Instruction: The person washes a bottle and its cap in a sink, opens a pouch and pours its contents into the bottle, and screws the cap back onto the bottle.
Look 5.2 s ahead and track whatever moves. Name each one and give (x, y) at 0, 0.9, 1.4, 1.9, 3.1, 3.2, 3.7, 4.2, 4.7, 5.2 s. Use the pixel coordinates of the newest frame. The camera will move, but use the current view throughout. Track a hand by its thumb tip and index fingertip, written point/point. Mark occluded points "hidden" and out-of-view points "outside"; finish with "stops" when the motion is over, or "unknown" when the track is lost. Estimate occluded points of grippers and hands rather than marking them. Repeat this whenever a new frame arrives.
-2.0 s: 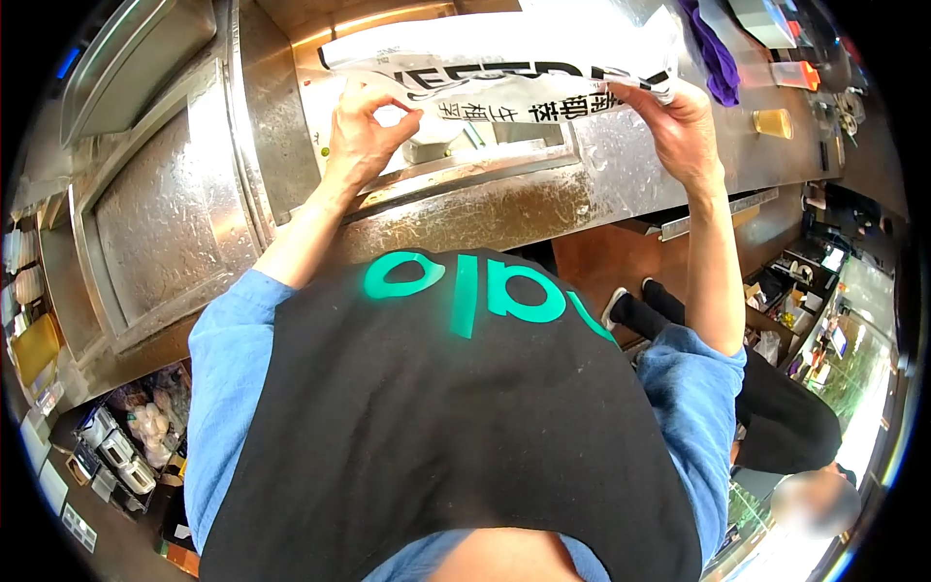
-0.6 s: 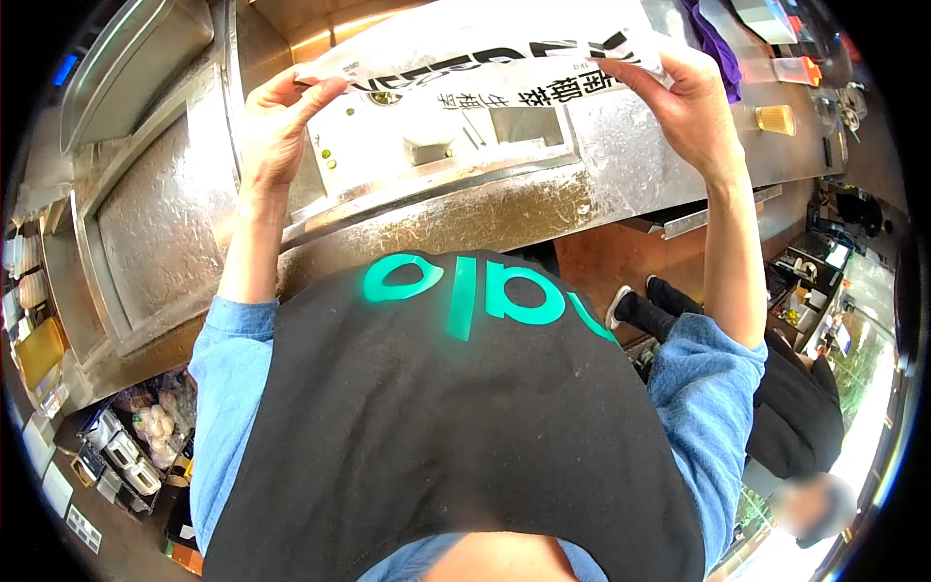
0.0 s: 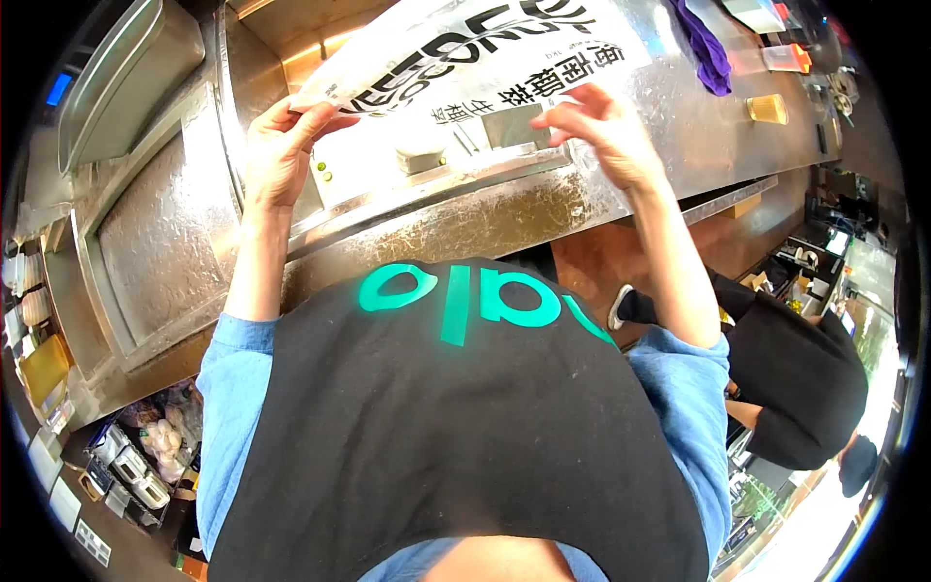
white printed coconut milk pouch: (480, 61) (476, 73) (480, 74) (485, 124) (756, 164) (780, 210) (774, 269) hidden hidden hidden
white plastic bottle: (420, 147) (420, 147) (420, 147) (420, 147) (420, 147) (420, 147) (420, 147) (420, 147) (420, 147) (423, 127)
pull-out trash bin drawer with metal edge: (723, 202) (723, 202) (723, 202) (723, 202) (723, 202) (723, 202) (734, 238) (751, 246) stops
left hand: (321, 109)/(329, 105) (316, 113)/(323, 110) (404, 128)/(401, 105) (393, 109)/(401, 99) (620, 291)/(632, 260) (669, 262)/(687, 233) (681, 292)/(690, 243) (691, 337)/(687, 307) (405, 168)/(372, 96) (440, 159)/(423, 79)
right hand: (553, 115)/(548, 104) (502, 108)/(495, 103) (507, 111)/(500, 106) (531, 139)/(529, 127) (745, 206)/(734, 191) (767, 245)/(758, 234) (770, 287)/(765, 283) (737, 221)/(725, 214) (648, 164)/(634, 150) (610, 60)/(604, 51)

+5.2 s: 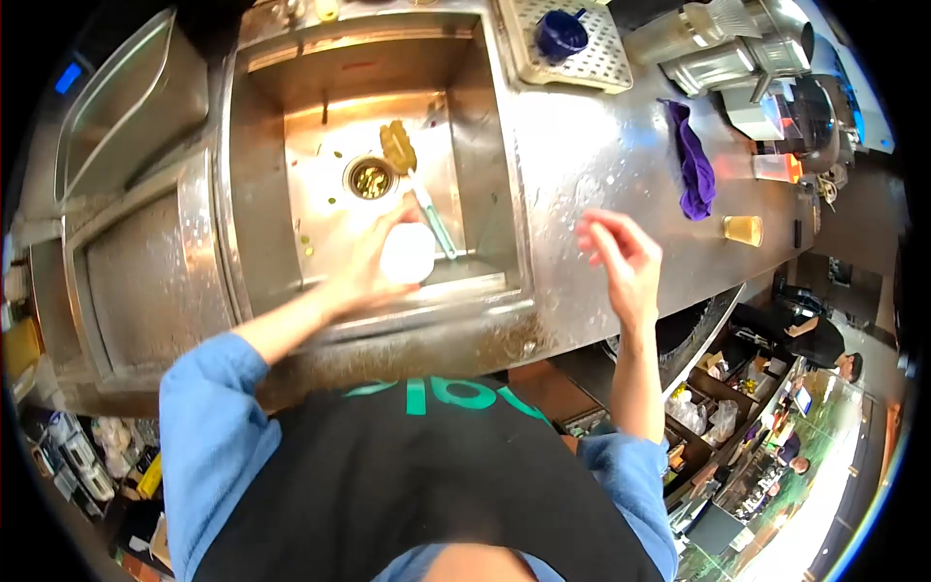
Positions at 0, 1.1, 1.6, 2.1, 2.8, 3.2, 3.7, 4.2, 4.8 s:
white plastic bottle: (406, 255) (717, 276) (689, 281) (660, 263) (650, 252) (653, 254) (656, 267) (637, 243) (624, 224)
dark blue bottle cap: (560, 35) (810, 220) (753, 265) (754, 270) (755, 277) (736, 248) (733, 267) (739, 252) hidden
left hand: (417, 290)/(413, 209) (724, 297)/(754, 195) (720, 301)/(747, 215) (684, 253)/(699, 200) (676, 246)/(690, 186) (667, 249)/(692, 202) (678, 271)/(696, 208) (657, 227)/(677, 182) (638, 213)/(657, 152)
right hand: (591, 228)/(589, 214) (779, 267)/(804, 228) (756, 283)/(780, 249) (742, 258)/(741, 233) (748, 291)/(765, 272) (730, 278)/(733, 231) (722, 273)/(752, 250) (746, 297)/(721, 210) (723, 287)/(745, 251)

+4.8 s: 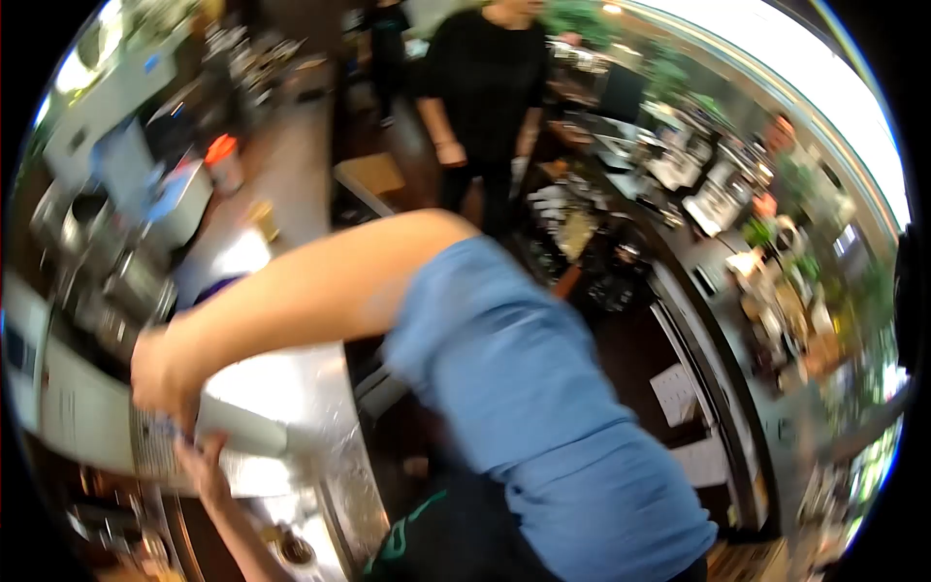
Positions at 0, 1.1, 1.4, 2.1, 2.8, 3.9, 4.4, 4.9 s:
white plastic bottle: (236, 426) (227, 435) (226, 432) (226, 431) (229, 430) (221, 417) (370, 301) (536, 223)
dark blue bottle cap: hidden (175, 387) (180, 386) (182, 387) (187, 389) (156, 392) (302, 231) (530, 161)
left hand: (216, 434)/(183, 410) (220, 437)/(183, 400) (220, 437)/(184, 399) (220, 435)/(182, 397) (222, 435)/(185, 398) (216, 399)/(184, 385) (415, 267)/(376, 234) (558, 196)/(541, 174)
right hand: (193, 431)/(177, 397) (190, 438)/(152, 373) (185, 421)/(143, 401) (94, 407)/(112, 348) (144, 406)/(102, 393) (442, 456)/(408, 419) (565, 420)/(565, 419) (620, 449)/(620, 454)

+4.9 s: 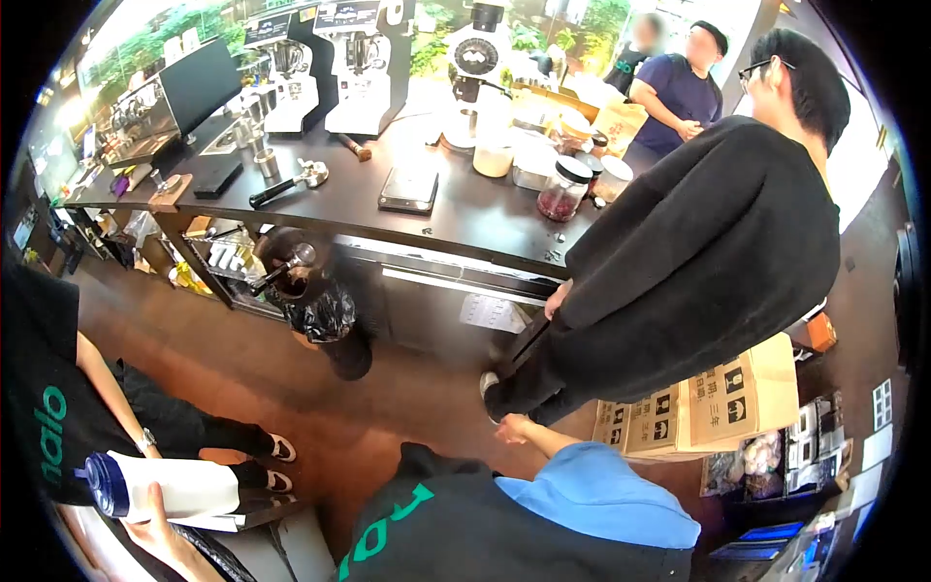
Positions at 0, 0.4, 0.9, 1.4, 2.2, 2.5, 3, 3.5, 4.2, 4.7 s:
white plastic bottle: (177, 487) (161, 437) (143, 408) (126, 392) (108, 505) (108, 505) (108, 505) (108, 505) hidden hidden
dark blue bottle cap: (106, 485) (104, 423) (93, 391) (87, 364) (84, 516) (84, 516) (84, 516) (84, 516) hidden hidden
left hand: (148, 486)/(121, 477) (136, 426)/(106, 418) (117, 392)/(96, 384) (106, 372)/(91, 367) (273, 424)/(281, 410) (282, 438)/(289, 434) (255, 450)/(256, 443) (230, 391)/(242, 399) (187, 333)/(191, 342) (152, 348)/(154, 351)
right hand: (496, 436)/(501, 440) (466, 441)/(469, 446) (403, 405)/(408, 403) (412, 391)/(411, 387) (245, 418)/(234, 412) (127, 485)/(136, 508) (279, 396)/(277, 393) (293, 365)/(300, 363) (189, 302)/(197, 307) (163, 289)/(169, 288)

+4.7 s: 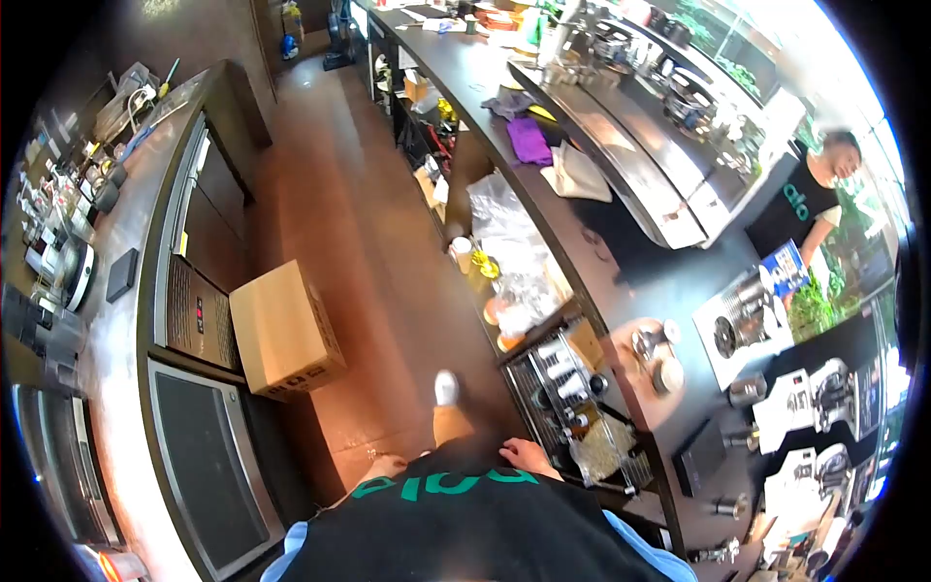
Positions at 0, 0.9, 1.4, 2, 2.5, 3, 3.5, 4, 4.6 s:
left hand: (406, 463)/(402, 458) (303, 264)/(303, 273) (288, 204)/(286, 214) (307, 136)/(302, 144) (296, 94)/(293, 101) (300, 85)/(298, 91) (305, 78)/(303, 84) (296, 71)/(296, 74) (304, 61)/(303, 63)
right hand: (498, 452)/(503, 446) (364, 228)/(368, 232) (334, 172)/(351, 171) (354, 109)/(362, 112) (353, 93)/(357, 97) (350, 71)/(354, 75) (361, 59)/(364, 62) (335, 58)/(338, 62) (348, 39)/(350, 42)

